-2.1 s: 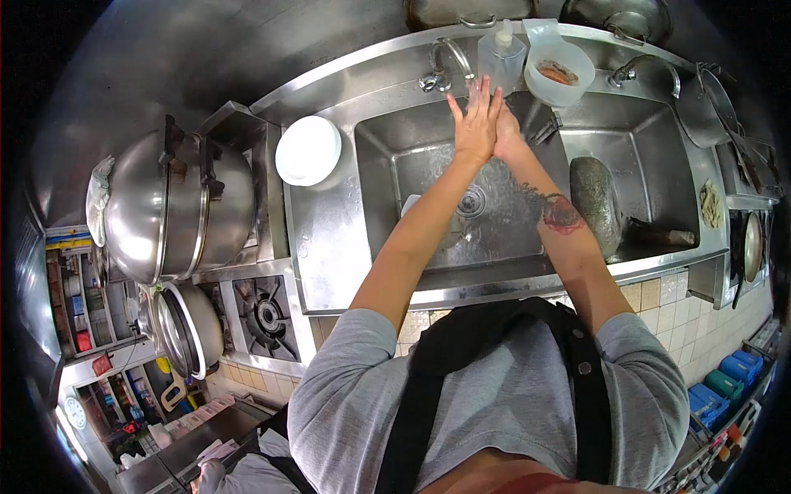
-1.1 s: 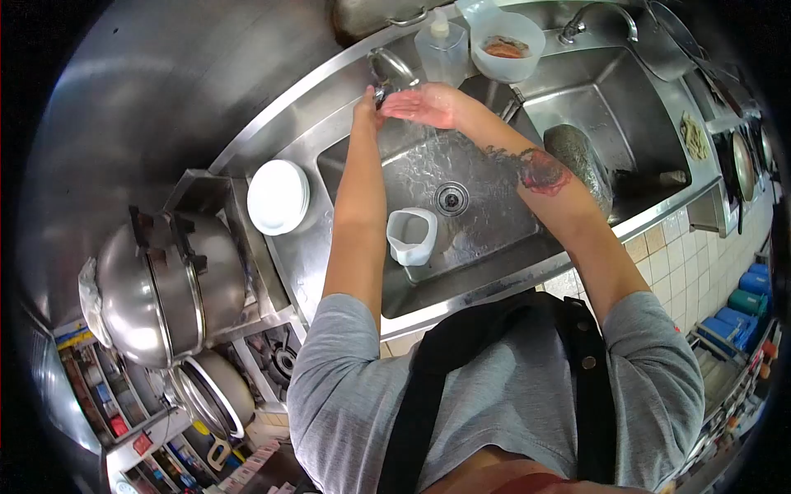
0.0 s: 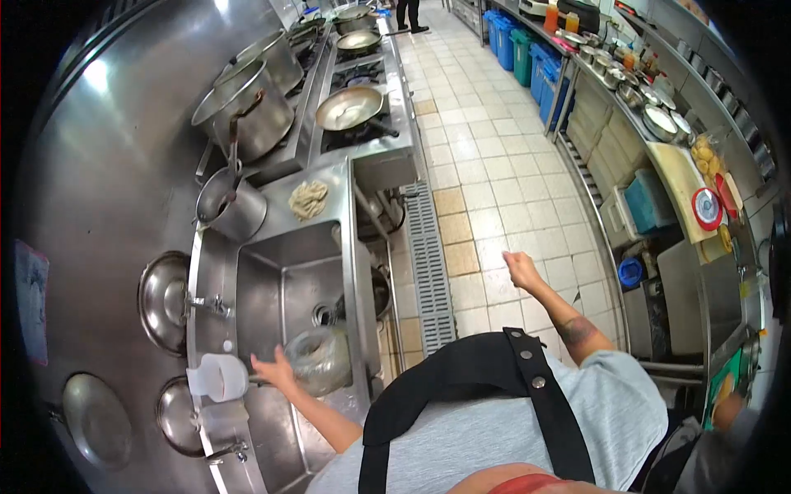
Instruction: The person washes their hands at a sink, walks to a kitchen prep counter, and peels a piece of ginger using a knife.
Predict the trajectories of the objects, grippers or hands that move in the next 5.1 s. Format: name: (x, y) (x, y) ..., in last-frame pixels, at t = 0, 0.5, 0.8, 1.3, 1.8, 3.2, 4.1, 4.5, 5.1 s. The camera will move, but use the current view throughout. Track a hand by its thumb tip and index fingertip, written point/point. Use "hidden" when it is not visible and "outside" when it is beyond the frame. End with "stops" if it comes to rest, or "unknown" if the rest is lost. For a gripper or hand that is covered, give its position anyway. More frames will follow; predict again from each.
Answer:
left hand: (275, 348)/(256, 354) (374, 183)/(353, 175) (425, 89)/(415, 79) (463, 40)/(456, 37) (432, 38)/(422, 40) outside/(413, 0) (418, 16)/(417, 19) (419, 8)/(419, 10) (426, 10)/(426, 12)
right hand: (502, 254)/(505, 268) (514, 146)/(515, 143) (568, 197)/(575, 205) (560, 140)/(566, 148) (506, 54)/(509, 55) (467, 16)/(469, 18) (454, 3)/(456, 3) (461, 2)/(466, 2) (471, 1)/outside

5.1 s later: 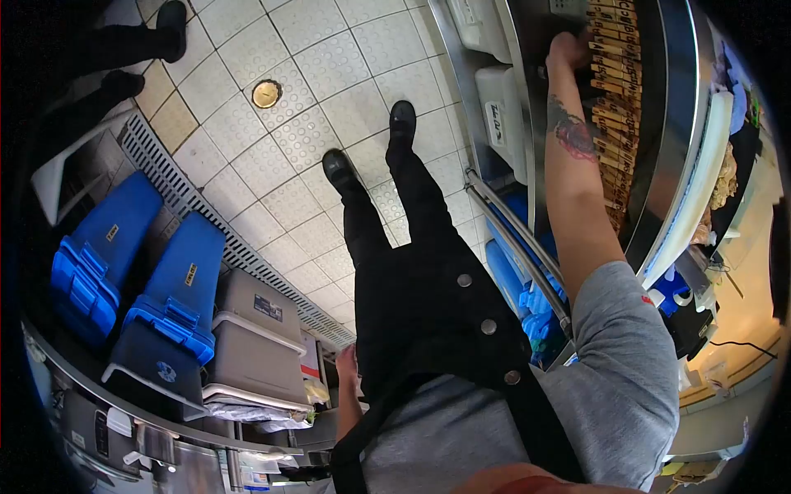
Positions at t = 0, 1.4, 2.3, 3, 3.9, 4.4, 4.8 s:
chef's knife with black handle: hidden (706, 309) (723, 270) (679, 281) (697, 266) stops
small piece of ginger: hidden hidden (744, 234) (720, 208) (717, 247) (715, 234) (716, 232)
left hand: (355, 346)/(357, 344) (729, 333)/(723, 262) (744, 223)/(749, 211) (724, 214)/(728, 208) (700, 250)/(714, 243) (705, 224)/(713, 232) (705, 221)/(714, 231)
right hand: (566, 33)/(581, 29) (651, 353)/(638, 355) (692, 317)/(694, 293) (660, 312)/(661, 304) (671, 308)/(680, 291) (668, 315)/(677, 297) (672, 315)/(675, 307)

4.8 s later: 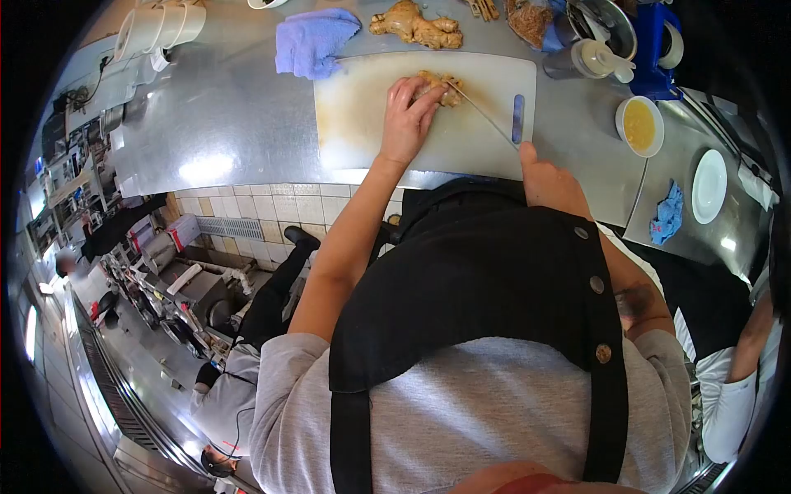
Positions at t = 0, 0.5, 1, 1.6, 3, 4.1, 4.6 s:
chef's knife with black handle: (491, 120) (470, 99) (490, 101) (480, 120) (446, 86) (469, 119) (472, 120)
left hand: (435, 106)/(445, 87) (434, 106)/(444, 87) (441, 120)/(443, 101) (446, 121)/(435, 100) (442, 123)/(435, 103) (452, 117)/(436, 101) (454, 116)/(436, 100)
right hand: (533, 177)/(534, 164) (508, 145)/(508, 138) (524, 147)/(524, 133) (519, 164)/(515, 148) (485, 119)/(481, 109) (514, 172)/(511, 157) (513, 175)/(513, 161)

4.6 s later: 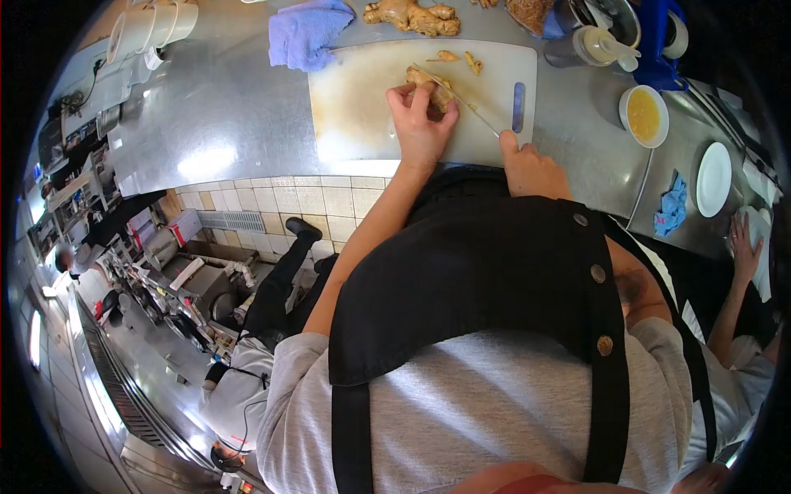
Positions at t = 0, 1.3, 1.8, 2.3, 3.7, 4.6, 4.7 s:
chef's knife with black handle: (471, 109) (464, 81) (464, 86) (471, 94) (466, 93) (479, 98) (480, 98)
left hand: (452, 105)/(434, 88) (425, 111)/(435, 83) (427, 107)/(431, 83) (422, 106)/(430, 83) (435, 108)/(433, 77) (417, 97)/(442, 84) (417, 94)/(443, 84)
right hand: (514, 165)/(514, 150) (514, 131)/(510, 118) (516, 142)/(512, 126) (522, 149)/(516, 133) (507, 142)/(507, 133) (527, 137)/(524, 127) (523, 135)/(521, 126)

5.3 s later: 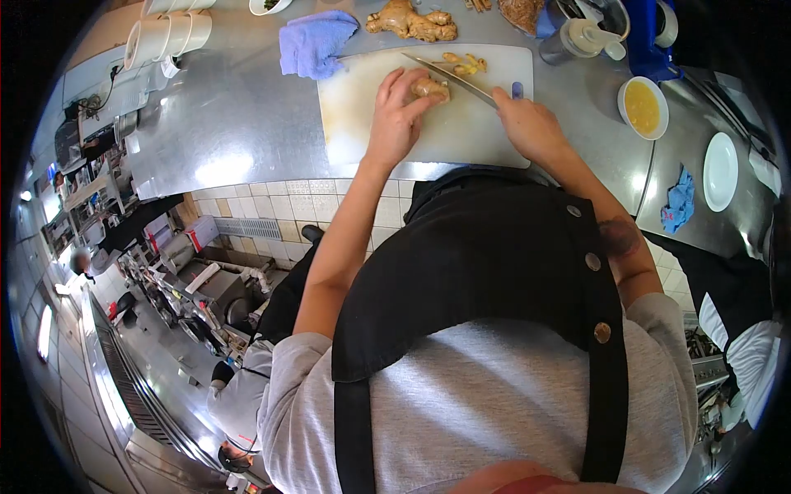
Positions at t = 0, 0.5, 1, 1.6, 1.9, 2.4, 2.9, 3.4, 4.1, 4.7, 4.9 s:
chef's knife with black handle: (461, 83) (463, 94) (463, 103) (457, 93) (428, 79) (449, 75) (459, 83) (452, 83) (456, 103) (445, 97) (427, 86)
small piece of ginger: (430, 89) (434, 90) (433, 93) (435, 93) (434, 93) (422, 97) (429, 91) (442, 94) (440, 102) (437, 100) (429, 96)
left hand: (421, 106)/(436, 93) (419, 82)/(408, 73) (418, 86)/(409, 82) (417, 85)/(408, 79) (418, 86)/(408, 79) (407, 96)/(403, 83) (449, 102)/(417, 83) (458, 114)/(433, 92) (439, 114)/(432, 94) (435, 109)/(427, 92) (427, 108)/(417, 91)
right hand: (502, 112)/(503, 105) (514, 141)/(509, 129) (514, 148)/(512, 136) (511, 118)/(505, 112) (475, 104)/(473, 99) (493, 105)/(487, 96) (502, 119)/(499, 111) (495, 119)/(495, 111) (513, 152)/(505, 137) (496, 133)/(492, 123) (474, 120)/(471, 112)

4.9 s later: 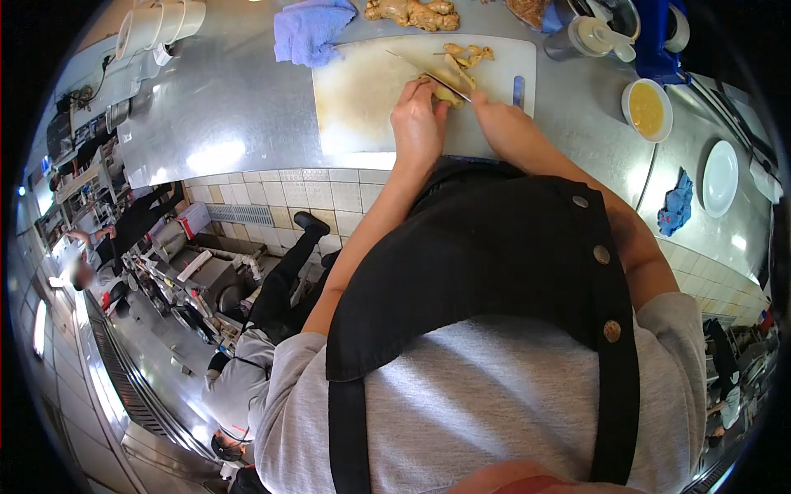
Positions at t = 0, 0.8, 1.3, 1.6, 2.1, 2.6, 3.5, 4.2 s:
chef's knife with black handle: (442, 82) (484, 76) (456, 85) (469, 104) (486, 111) (442, 81) (508, 97) (527, 102)
small piece of ginger: (445, 93) (443, 91) (447, 95) (447, 95) (453, 95) (445, 91) (478, 108) (461, 98)
left hand: (441, 104)/(433, 86) (447, 102)/(423, 87) (447, 102)/(436, 86) (447, 103)/(437, 87) (449, 105)/(443, 88) (443, 100)/(436, 86) (490, 99)/(492, 80) (470, 103)/(450, 88)
right hand: (488, 119)/(485, 110) (524, 118)/(522, 108) (507, 131)/(501, 116) (518, 167)/(517, 142) (529, 174)/(538, 154) (491, 120)/(489, 110) (544, 124)/(548, 111) (551, 150)/(548, 140)

